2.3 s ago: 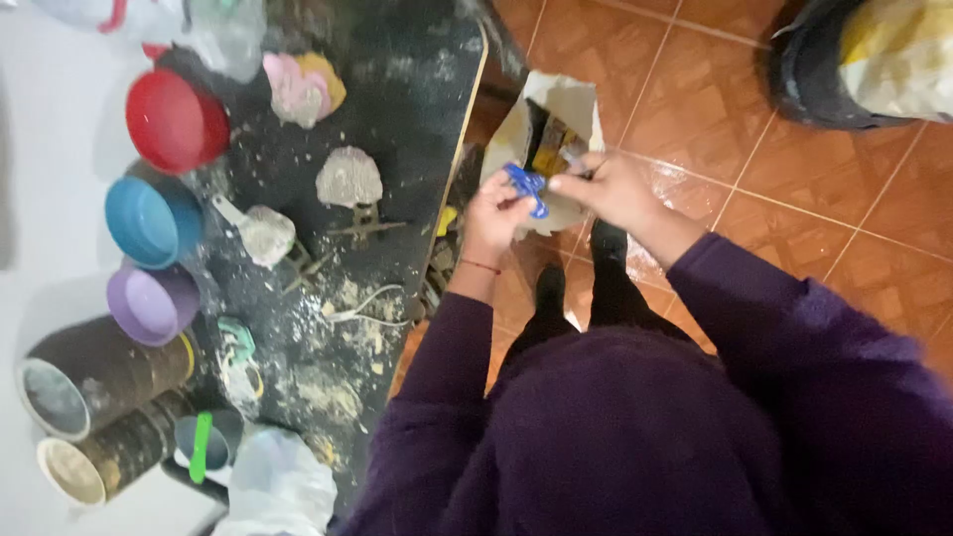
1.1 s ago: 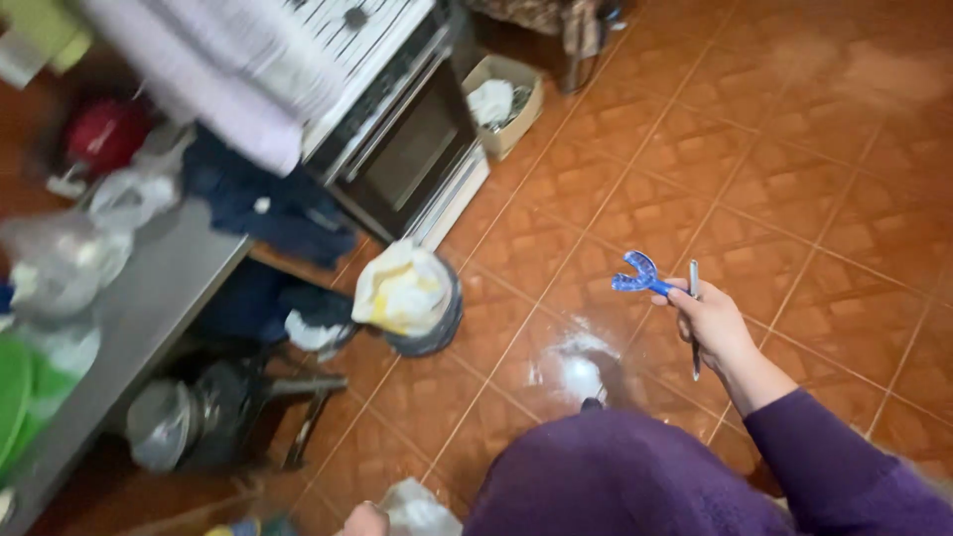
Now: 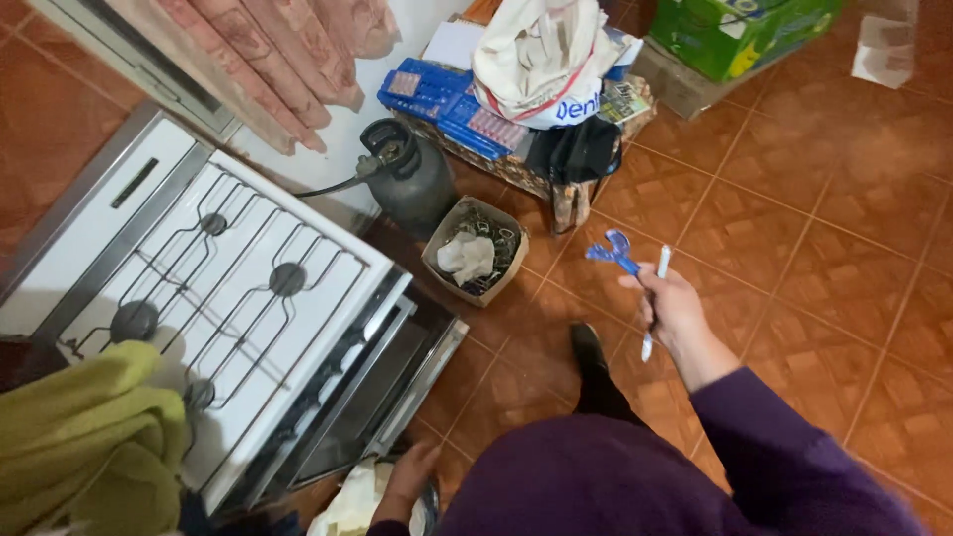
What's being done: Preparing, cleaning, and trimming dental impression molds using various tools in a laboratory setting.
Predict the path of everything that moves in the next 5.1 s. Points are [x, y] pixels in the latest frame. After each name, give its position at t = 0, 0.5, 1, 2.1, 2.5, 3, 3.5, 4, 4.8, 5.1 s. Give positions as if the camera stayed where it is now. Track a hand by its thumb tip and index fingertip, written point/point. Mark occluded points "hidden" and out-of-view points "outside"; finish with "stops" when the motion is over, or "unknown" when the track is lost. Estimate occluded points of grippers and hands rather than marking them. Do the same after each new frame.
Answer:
empty blue impression tray: [615, 253] [605, 143] [605, 143] hidden hidden hidden hidden hidden hidden hidden
slim metal knife: [655, 304] [602, 261] [511, 377] outside outside outside outside outside stops
right hand: [644, 273]/[642, 271] [579, 207]/[589, 205] [528, 392]/[511, 376] outside outside outside outside outside outside outside

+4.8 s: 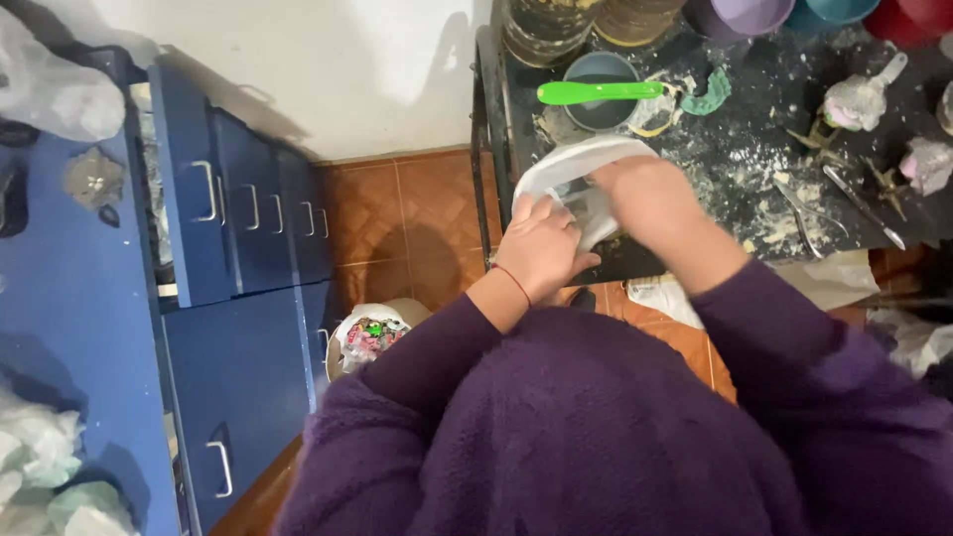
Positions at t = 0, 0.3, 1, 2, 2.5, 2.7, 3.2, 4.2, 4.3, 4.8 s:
blue impression tray with green cast: [614, 187] [619, 191] [724, 197] [768, 226] [791, 241] stops
translucent white plastic bag: [581, 186] [589, 188] [581, 199] [670, 220] [796, 327] [778, 362] [801, 373] [761, 326] [746, 320] [758, 312]
folded white paper: hidden hidden hidden [541, 167] [637, 217] [637, 203] stops
left hand: [600, 264]/[570, 237] [602, 262]/[576, 225] [589, 219]/[584, 216] [541, 167]/[521, 139] [704, 248]/[699, 209] [827, 372]/[843, 282] [879, 360]/[882, 350] [777, 320]/[772, 320] [756, 321]/[742, 315] [772, 324]/[760, 309]
right hand: [609, 182]/[606, 190] [646, 192]/[635, 180] [730, 217]/[714, 212] [720, 247]/[724, 227] [868, 374]/[880, 339] [853, 398]/[865, 372] [820, 416]/[832, 407] [793, 342]/[788, 344] [783, 340]/[778, 341] [773, 323]/[770, 336]

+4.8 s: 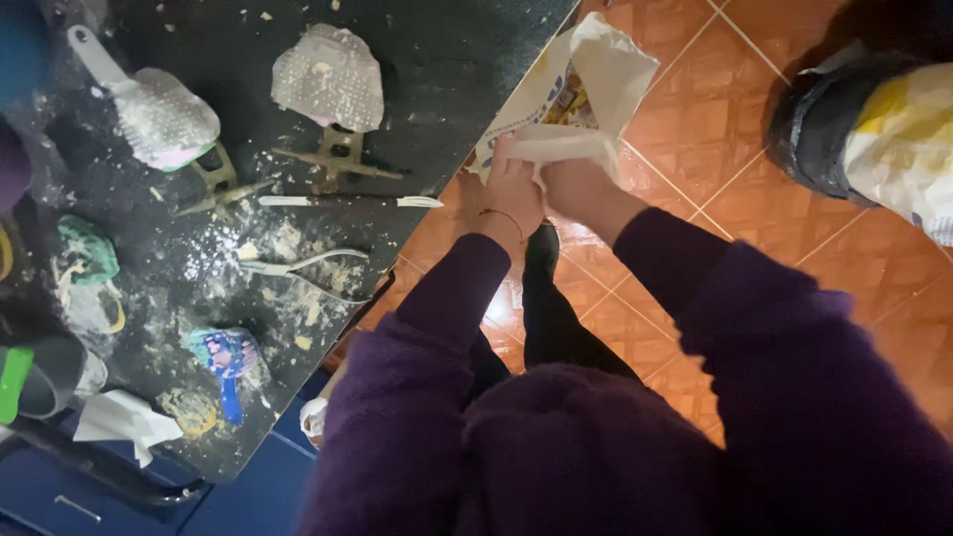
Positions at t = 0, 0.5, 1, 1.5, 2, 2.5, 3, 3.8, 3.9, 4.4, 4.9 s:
translucent white plastic bag: [554, 152] [546, 183] [374, 392] outside outside outside outside hidden hidden hidden hidden
folded white paper: [127, 421] [127, 421] [127, 421] [145, 451] outside outside outside hidden hidden hidden hidden
left hand: [540, 189]/[529, 172] [533, 244]/[513, 221] [361, 424]/[337, 405] outside outside outside outside outside outside [276, 481]/[248, 476] [215, 436]/[184, 430]
right hand: [552, 175]/[566, 186] [559, 206]/[555, 173] [311, 425]/[289, 422] [130, 442]/[120, 446] outside outside [359, 503]/[347, 504] [362, 470]/[354, 452] [367, 454]/[359, 439] [270, 479]/[285, 454] outside

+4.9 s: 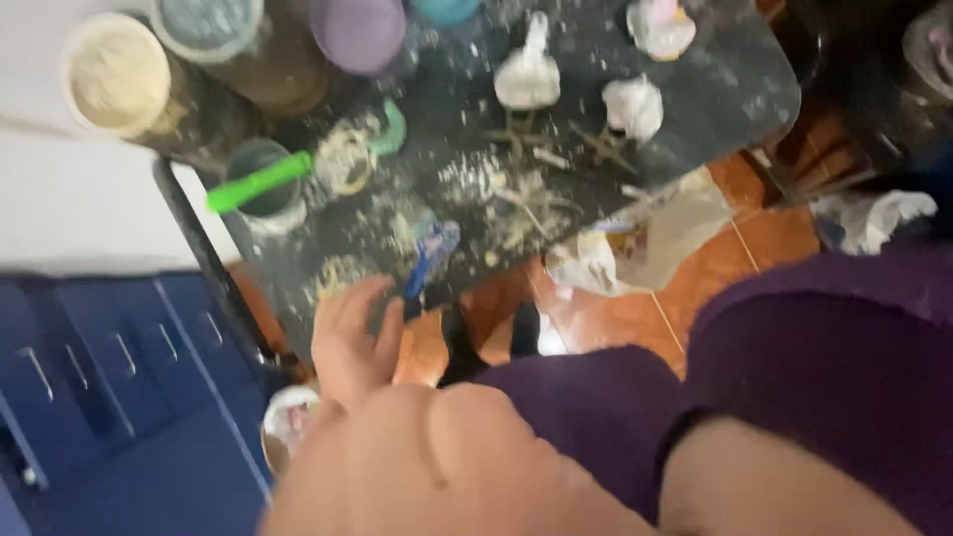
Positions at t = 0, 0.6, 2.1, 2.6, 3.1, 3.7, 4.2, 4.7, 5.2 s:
blue impression tray with green cast: [432, 247] [432, 247] [446, 248] [430, 247] [425, 248] [458, 258] [449, 265] [449, 272] [453, 275]
left hand: [392, 307]/[385, 288] [322, 277]/[318, 256] [396, 307]/[395, 283] [439, 288]/[430, 239] [451, 273]/[413, 208] [461, 298]/[441, 217] [458, 302]/[439, 226] [454, 307]/[437, 238] [459, 307]/[438, 239]
right hand: [431, 290]/[483, 316] [442, 220]/[475, 241] [489, 241]/[475, 237] [444, 253]/[435, 233] [462, 250]/[449, 237] [517, 227]/[485, 228] [488, 235]/[471, 236] [489, 243]/[472, 244] [490, 244]/[475, 249]

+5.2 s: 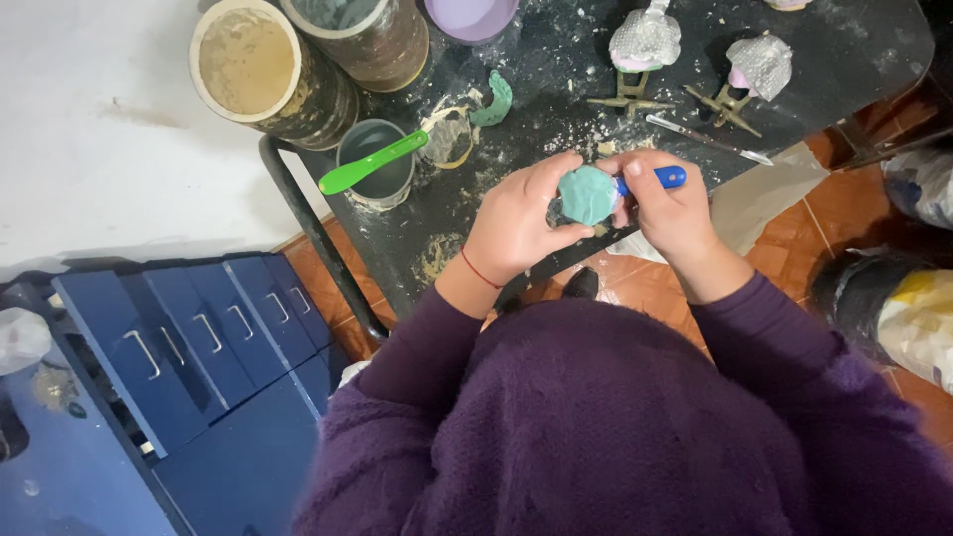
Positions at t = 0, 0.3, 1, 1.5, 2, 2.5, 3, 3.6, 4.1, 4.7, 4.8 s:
left hand: [589, 233]/[573, 156] [591, 224]/[573, 152] [608, 223]/[571, 151] [595, 226]/[570, 162] [609, 247]/[574, 151] [596, 243]/[568, 151] [589, 246]/[573, 160] [580, 247]/[572, 167] [581, 252]/[573, 168] [601, 234]/[577, 164] [600, 236]/[578, 169]
right hand: [630, 161]/[609, 169] [634, 156]/[609, 165] [606, 177]/[588, 170] [609, 183]/[590, 180] [632, 157]/[607, 164] [631, 140]/[611, 160] [611, 149]/[592, 166] [612, 161]/[593, 166] [613, 163]/[593, 166] [600, 179]/[580, 173] [605, 180]/[583, 175]

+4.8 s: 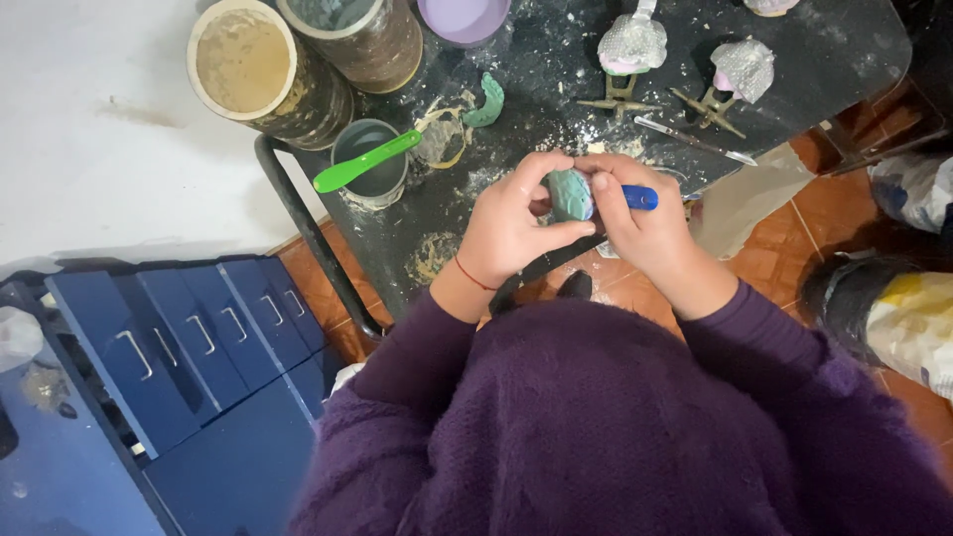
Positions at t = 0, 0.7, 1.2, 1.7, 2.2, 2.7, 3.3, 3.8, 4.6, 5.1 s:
blue impression tray with green cast: [578, 195] [578, 204] [577, 205] [576, 201] [575, 202] [573, 204] [534, 168] [522, 184] [551, 201] [574, 201]
left hand: [595, 229]/[573, 163] [595, 235]/[572, 174] [594, 239]/[573, 177] [594, 228]/[568, 173] [592, 227]/[560, 174] [591, 226]/[559, 173] [553, 197]/[539, 138] [505, 166]/[528, 144] [550, 181]/[552, 168] [569, 183]/[574, 173]
right hand: [600, 173]/[578, 168] [598, 181]/[578, 180] [596, 187]/[579, 185] [598, 171]/[577, 175] [592, 174]/[576, 178] [588, 175]/[574, 181] [618, 120]/[605, 116] [660, 159]/[652, 137] [556, 191]/[561, 174] [605, 155]/[598, 196]

